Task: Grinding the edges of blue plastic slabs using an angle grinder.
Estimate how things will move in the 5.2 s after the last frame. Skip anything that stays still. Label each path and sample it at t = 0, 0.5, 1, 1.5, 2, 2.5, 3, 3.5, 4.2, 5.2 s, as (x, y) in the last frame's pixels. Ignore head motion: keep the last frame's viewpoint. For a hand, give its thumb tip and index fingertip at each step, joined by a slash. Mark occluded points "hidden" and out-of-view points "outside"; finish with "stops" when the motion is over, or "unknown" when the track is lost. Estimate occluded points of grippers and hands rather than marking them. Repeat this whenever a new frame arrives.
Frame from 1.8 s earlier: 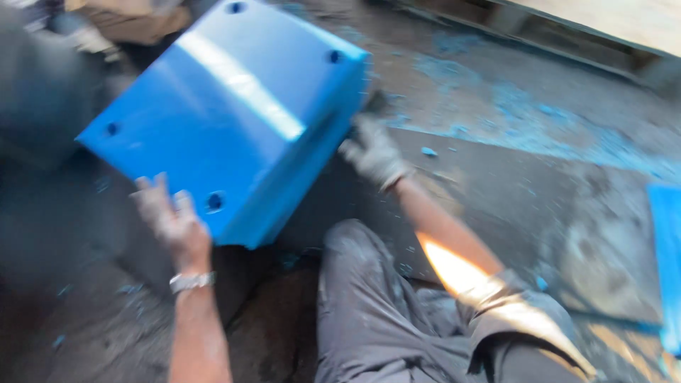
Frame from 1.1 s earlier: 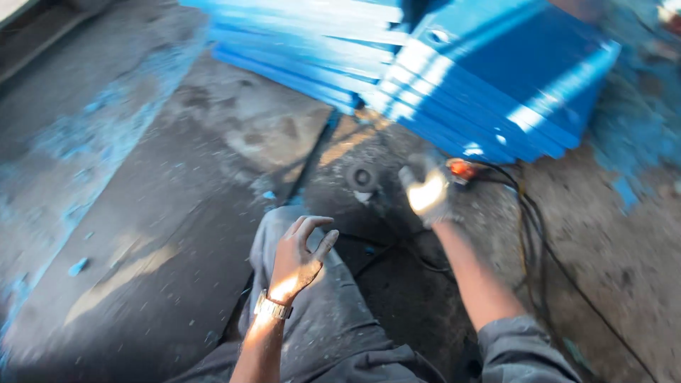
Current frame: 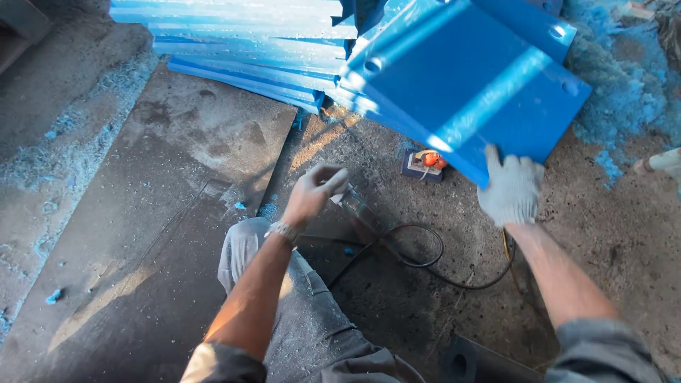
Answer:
blue plastic slab with corner holes: (468, 85) (389, 150) (132, 282) outside (63, 341) outside (55, 308) (4, 335) outside outside
angle grinder: (358, 211) (358, 211) (358, 211) (358, 211) (358, 211) (358, 211) (363, 211) (351, 218) (262, 224) (245, 221)
left hand: (347, 179)/(342, 175) (305, 149)/(307, 146) (150, 324)/(143, 312) outside (86, 372)/(38, 372) (117, 289)/(81, 294) (105, 279)/(70, 286) (111, 283)/(72, 293) (121, 289)/(83, 295) (130, 294)/(92, 296)
right hand: (481, 186)/(491, 151) (463, 244)/(457, 210) (314, 248)/(289, 237) (227, 257)/(191, 262) (185, 221)/(155, 223) (235, 267)/(226, 246) (353, 231)/(373, 208) (343, 237)/(344, 227) (252, 258)/(232, 240) (221, 271)/(224, 240)

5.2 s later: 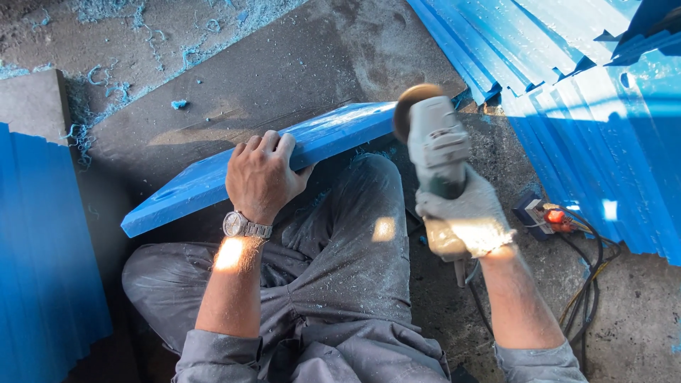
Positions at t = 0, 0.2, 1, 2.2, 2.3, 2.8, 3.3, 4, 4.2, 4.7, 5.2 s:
blue plastic slab with corner holes: (289, 149) (291, 151) (286, 152) (264, 167) (271, 164) (270, 166) (278, 162) (269, 169) (267, 171) (261, 176) (275, 169)
angle grinder: (439, 170) (418, 182) (445, 171) (308, 225) (344, 211) (207, 266) (237, 258) (171, 290) (130, 306) (166, 336) (222, 311)
left hand: (313, 167)/(287, 147) (312, 165)/(287, 150) (308, 166)/(284, 150) (194, 209)/(147, 196) (194, 212)/(147, 200) (187, 212)/(145, 203) (190, 212)/(145, 202) (189, 210)/(150, 203) (192, 212)/(146, 204) (192, 222)/(152, 209) (195, 223)/(153, 210)
right hand: (417, 203)/(427, 177) (403, 213)/(412, 186) (425, 191)/(436, 176) (316, 250)/(322, 214) (345, 232)/(353, 206) (244, 280)/(256, 230) (264, 277)/(280, 227) (221, 302)/(234, 249) (191, 311)/(207, 260) (218, 344)/(221, 292) (253, 313)/(262, 267)

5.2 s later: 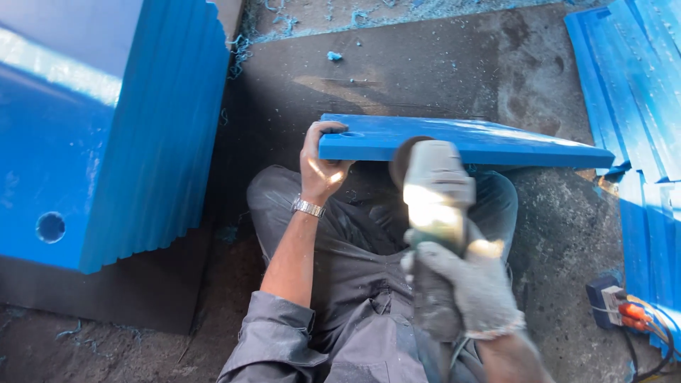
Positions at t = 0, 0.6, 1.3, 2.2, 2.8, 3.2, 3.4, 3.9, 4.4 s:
blue plastic slab with corner holes: (463, 141) (456, 146) (475, 140) (483, 100) (504, 80) (472, 99) (467, 123) (472, 129) (469, 132)
angle grinder: (434, 229) (515, 231) (672, 265) (627, 265) (650, 242) (670, 211) (655, 209) (649, 206) (639, 212)
left hand: (357, 155)/(341, 127) (361, 156)/(346, 130) (387, 130)/(360, 111) (595, 104)/(614, 72) (430, 86)/(419, 46) (404, 118)/(381, 87) (404, 141)/(384, 112) (400, 150)/(380, 122) (400, 153)/(377, 122)
right hand: (423, 248)/(426, 216) (493, 251)/(496, 227) (669, 269)/(662, 247) (625, 281)/(605, 255) (655, 246)/(620, 223) (639, 240)/(645, 203) (626, 229)/(640, 198) (620, 223)/(628, 198) (606, 231)/(623, 205)

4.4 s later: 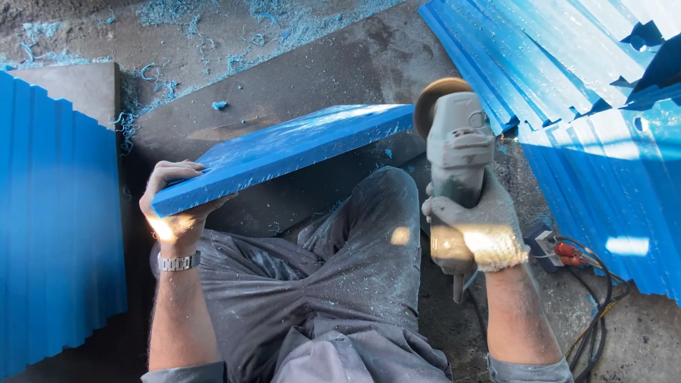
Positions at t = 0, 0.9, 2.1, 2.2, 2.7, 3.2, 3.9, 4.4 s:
blue plastic slab with corner holes: (296, 149) (294, 148) (281, 155) (281, 156) (287, 157) (277, 157) (286, 153) (285, 157)
angle grinder: (456, 173) (435, 179) (392, 198) (422, 193) (318, 226) (333, 220) (249, 259) (300, 244)
left hand: (232, 193)/(194, 173) (230, 198)/(193, 178) (232, 199)/(185, 184) (233, 200)/(188, 184) (236, 203)/(192, 183) (235, 201)/(190, 183) (216, 192)/(185, 180) (233, 197)/(187, 181)
right hand: (434, 201)/(446, 170) (403, 219)/(418, 177) (368, 242)/(375, 202) (398, 225)/(409, 181) (309, 274)/(320, 223) (317, 263)/(329, 219) (245, 303)/(262, 245) (286, 285)/(296, 241)

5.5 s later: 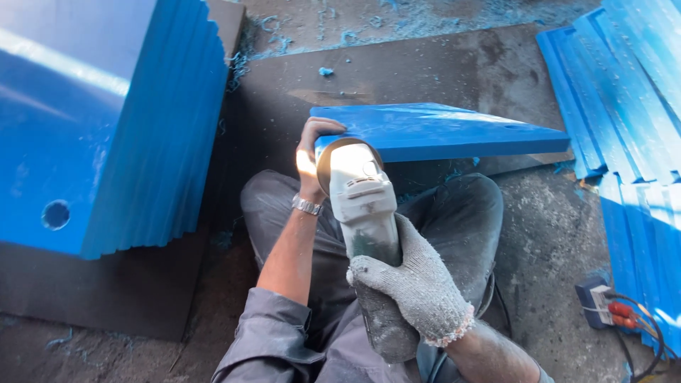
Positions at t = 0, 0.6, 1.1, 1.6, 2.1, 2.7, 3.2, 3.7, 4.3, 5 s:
blue plastic slab with corner holes: (436, 130) (434, 138) (470, 93) (450, 60) (467, 99) (407, 120) (405, 122) (407, 124) (403, 125) (401, 125)
angle grinder: (369, 236) (617, 240) (591, 246) (616, 247) (608, 251) (579, 206) (588, 172) (572, 172) (549, 169) (520, 168)
left hand: (356, 149)/(341, 131) (368, 164)/(346, 140) (482, 94)/(504, 58) (555, 46)/(579, 11) (391, 90)/(378, 53) (330, 129)/(314, 107) (330, 135)/(312, 116) (331, 138)/(313, 114) (329, 140)/(310, 118) (328, 141)/(309, 119)
right hand: (355, 265)/(372, 220) (629, 231)/(593, 228) (595, 245)/(577, 229) (616, 254)/(606, 237) (622, 247)/(593, 236) (567, 208)/(567, 195) (570, 176)/(574, 166) (554, 180)/(561, 168) (528, 180)/(535, 164) (500, 179)/(506, 163)

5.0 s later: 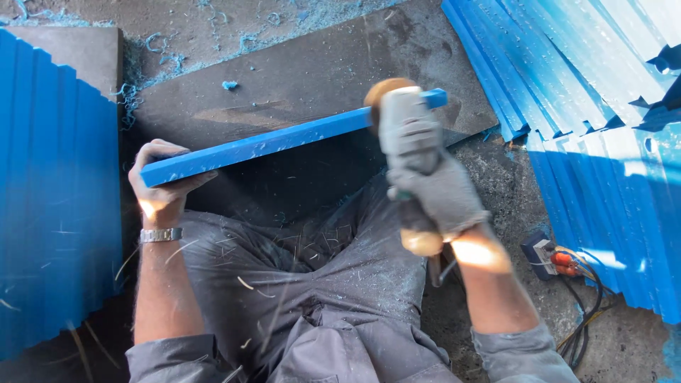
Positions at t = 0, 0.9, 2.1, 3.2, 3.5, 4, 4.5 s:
blue plastic slab with corner holes: (293, 136) (299, 131) (312, 124) (320, 130) (313, 128) (316, 133) (316, 135)
angle grinder: (412, 162) (390, 165) (277, 194) (217, 250) (268, 236) (454, 170) (442, 184)
left hand: (215, 174)/(183, 157) (231, 166)/(201, 151) (230, 164)/(199, 149) (219, 165)/(205, 152) (222, 166)/(200, 156) (237, 172)/(209, 157) (240, 173)/(214, 157)
right hand: (394, 178)/(399, 158) (368, 176)/(377, 155) (255, 217)/(267, 186) (191, 263)/(207, 235) (249, 241)/(255, 219) (449, 155)/(442, 143) (434, 176)/(430, 169)

